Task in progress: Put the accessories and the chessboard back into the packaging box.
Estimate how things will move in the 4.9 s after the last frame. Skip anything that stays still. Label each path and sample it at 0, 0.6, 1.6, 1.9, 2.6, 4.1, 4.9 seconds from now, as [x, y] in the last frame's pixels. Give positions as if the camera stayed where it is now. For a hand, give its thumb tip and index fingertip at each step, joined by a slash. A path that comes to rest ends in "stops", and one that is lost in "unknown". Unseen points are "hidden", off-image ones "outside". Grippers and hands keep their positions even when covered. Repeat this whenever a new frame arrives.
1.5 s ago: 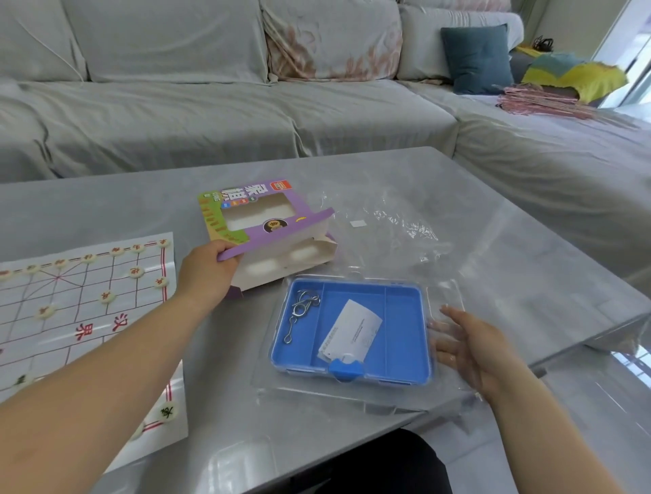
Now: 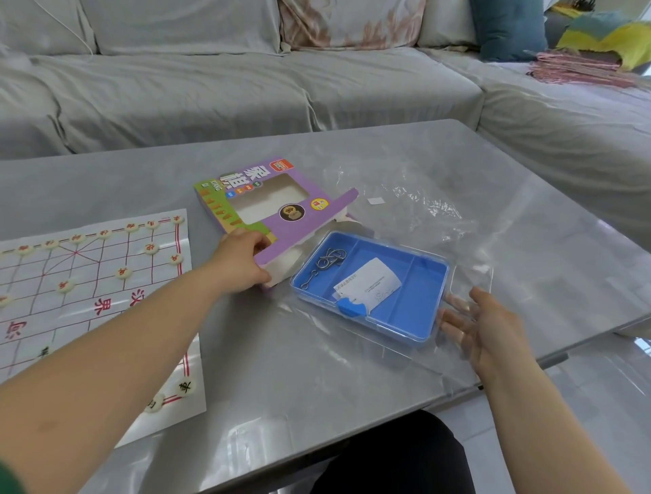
purple chess packaging box: [273, 214] [275, 212] [250, 208] [247, 204] [249, 204] [285, 223] [286, 234]
blue accessory case in clear tray: [373, 285] [363, 279] [336, 274] [323, 276] [323, 287] [308, 271] [277, 216]
left hand: [273, 273]/[269, 245] [263, 253]/[268, 241] [287, 233]/[288, 235] [259, 227]/[266, 239] [251, 224]/[254, 219] [274, 247]/[277, 237] [275, 283]/[280, 251]
right hand: [464, 288]/[453, 289] [453, 288]/[443, 287] [403, 290]/[406, 290] [396, 301]/[395, 326] [345, 222]/[346, 230] [374, 322]/[388, 284] [375, 280]/[384, 259]

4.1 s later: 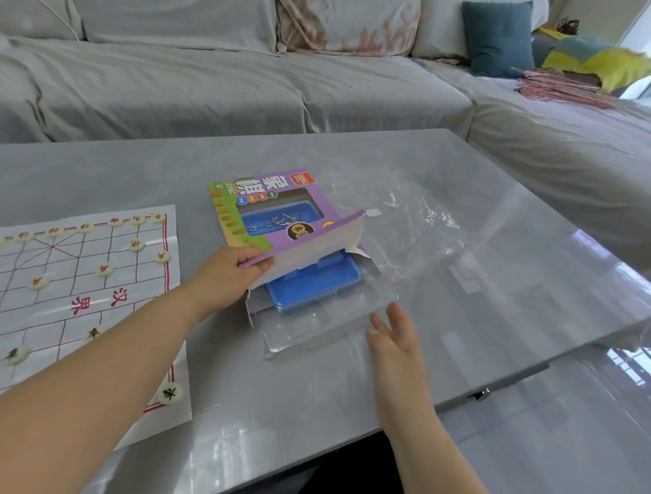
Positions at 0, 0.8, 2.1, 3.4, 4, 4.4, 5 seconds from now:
purple chess packaging box: [282, 224] [282, 235] [275, 166] [267, 137] [270, 150] [271, 151] [275, 155]
blue accessory case in clear tray: [305, 275] [274, 216] hidden hidden hidden hidden hidden
left hand: [269, 249]/[272, 238] [269, 286]/[275, 253] [199, 85]/[196, 89] [211, 60]/[204, 48] [200, 46]/[207, 24] [206, 86]/[208, 61] [289, 77]/[297, 49]
right hand: [371, 328]/[385, 291] [371, 286]/[380, 265] [371, 115]/[398, 132] [336, 30]/outside [332, 59]/[327, 44] [339, 93]/[338, 63] [335, 107]/[335, 84]

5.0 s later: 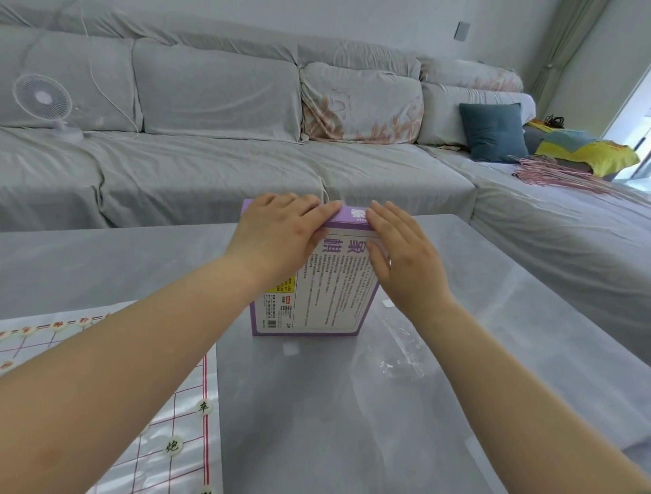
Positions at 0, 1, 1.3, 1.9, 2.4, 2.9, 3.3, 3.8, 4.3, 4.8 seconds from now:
purple chess packaging box: [315, 275] [324, 367] [321, 360] [320, 340] [391, 314] [410, 308] [407, 305] [415, 294] [437, 291] [433, 286]
blue accessory case in clear tray: hidden [322, 334] [318, 324] [322, 304] [388, 286] [406, 284] [405, 283] [412, 275] hidden hidden
clear plastic bag: [397, 344] [397, 344] [397, 344] [425, 306] [551, 327] [568, 328] stops
left hand: [333, 224]/[337, 197] [272, 368]/[238, 338] [272, 373]/[248, 354] [278, 348]/[264, 327] [360, 320]/[345, 304] [397, 345]/[378, 313] [393, 347]/[390, 305] [371, 334]/[379, 302] [403, 234]/[402, 203] [400, 216]/[412, 204]
right hand: [366, 241]/[365, 218] [378, 375]/[370, 361] [412, 352]/[404, 354] [469, 326]/[460, 329] [592, 376]/[582, 370] [592, 367]/[628, 373] [461, 352]/[459, 311] [458, 334]/[460, 309] [511, 232]/[511, 215] [500, 224]/[501, 214]

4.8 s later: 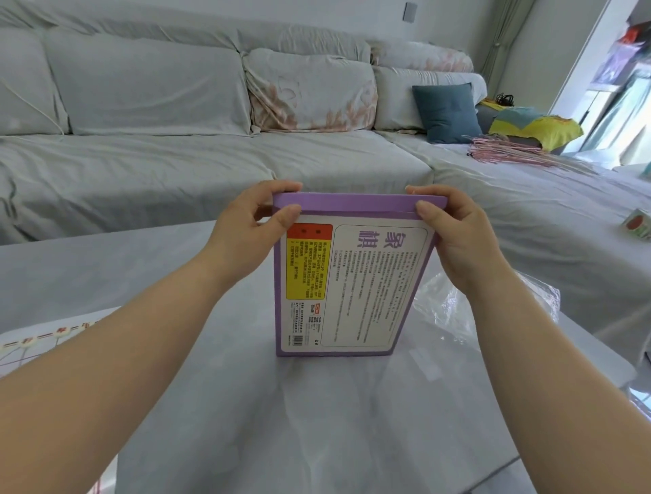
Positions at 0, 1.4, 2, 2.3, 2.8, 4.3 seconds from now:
purple chess packaging box: [348, 277] [354, 301] [350, 318] [349, 304] [350, 298] [350, 298]
blue accessory case in clear tray: hidden hidden [339, 293] [343, 280] stops
clear plastic bag: [453, 309] [453, 309] [453, 309] [453, 309] [453, 309] outside
left hand: [299, 200]/[306, 185] [323, 254]/[312, 219] [345, 375]/[358, 343] [331, 358]/[345, 341] [341, 358]/[342, 331] [232, 431]/[202, 403]
right hand: [413, 201]/[411, 190] [447, 227]/[444, 237] [417, 311]/[419, 317] [403, 316]/[407, 320] [422, 321]/[432, 307] outside/[303, 479]

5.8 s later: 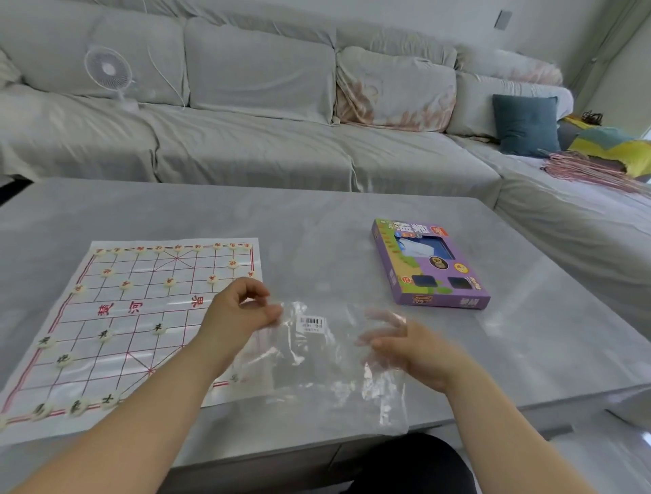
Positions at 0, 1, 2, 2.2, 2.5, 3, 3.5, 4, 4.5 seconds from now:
clear plastic bag: [325, 362] [314, 334] outside outside outside outside outside outside outside
left hand: [280, 308]/[272, 295] [292, 314]/[295, 310] outside outside outside unknown
right hand: [358, 348]/[357, 321] [373, 339]/[339, 301] outside outside outside outside outside outside outside

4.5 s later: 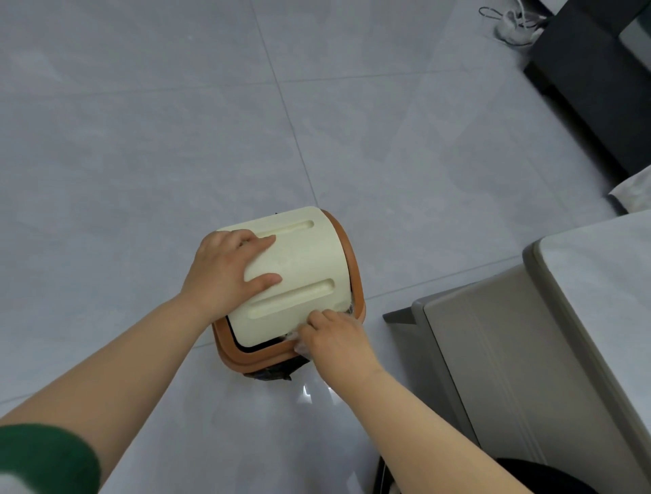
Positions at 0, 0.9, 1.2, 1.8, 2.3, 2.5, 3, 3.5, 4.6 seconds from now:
clear plastic bag: [310, 338] [346, 349] [346, 349] [346, 349] [346, 349] [346, 349] [328, 321] [300, 321] hidden
cream trash bin swing lid: [287, 275] [281, 306] [281, 306] [281, 306] [281, 306] [314, 310] [293, 279] [286, 249] [315, 289]
left hand: [281, 276]/[270, 232] [434, 283]/[435, 268] outside outside [466, 343]/[462, 305] [331, 314]/[305, 240] [281, 305]/[269, 234] [274, 291]/[262, 238] [303, 307]/[277, 256]
right hand: [302, 367]/[308, 362] outside outside outside outside [476, 405]/[445, 369] [307, 364]/[309, 306] [285, 337]/[302, 309] [354, 342]/[351, 361]

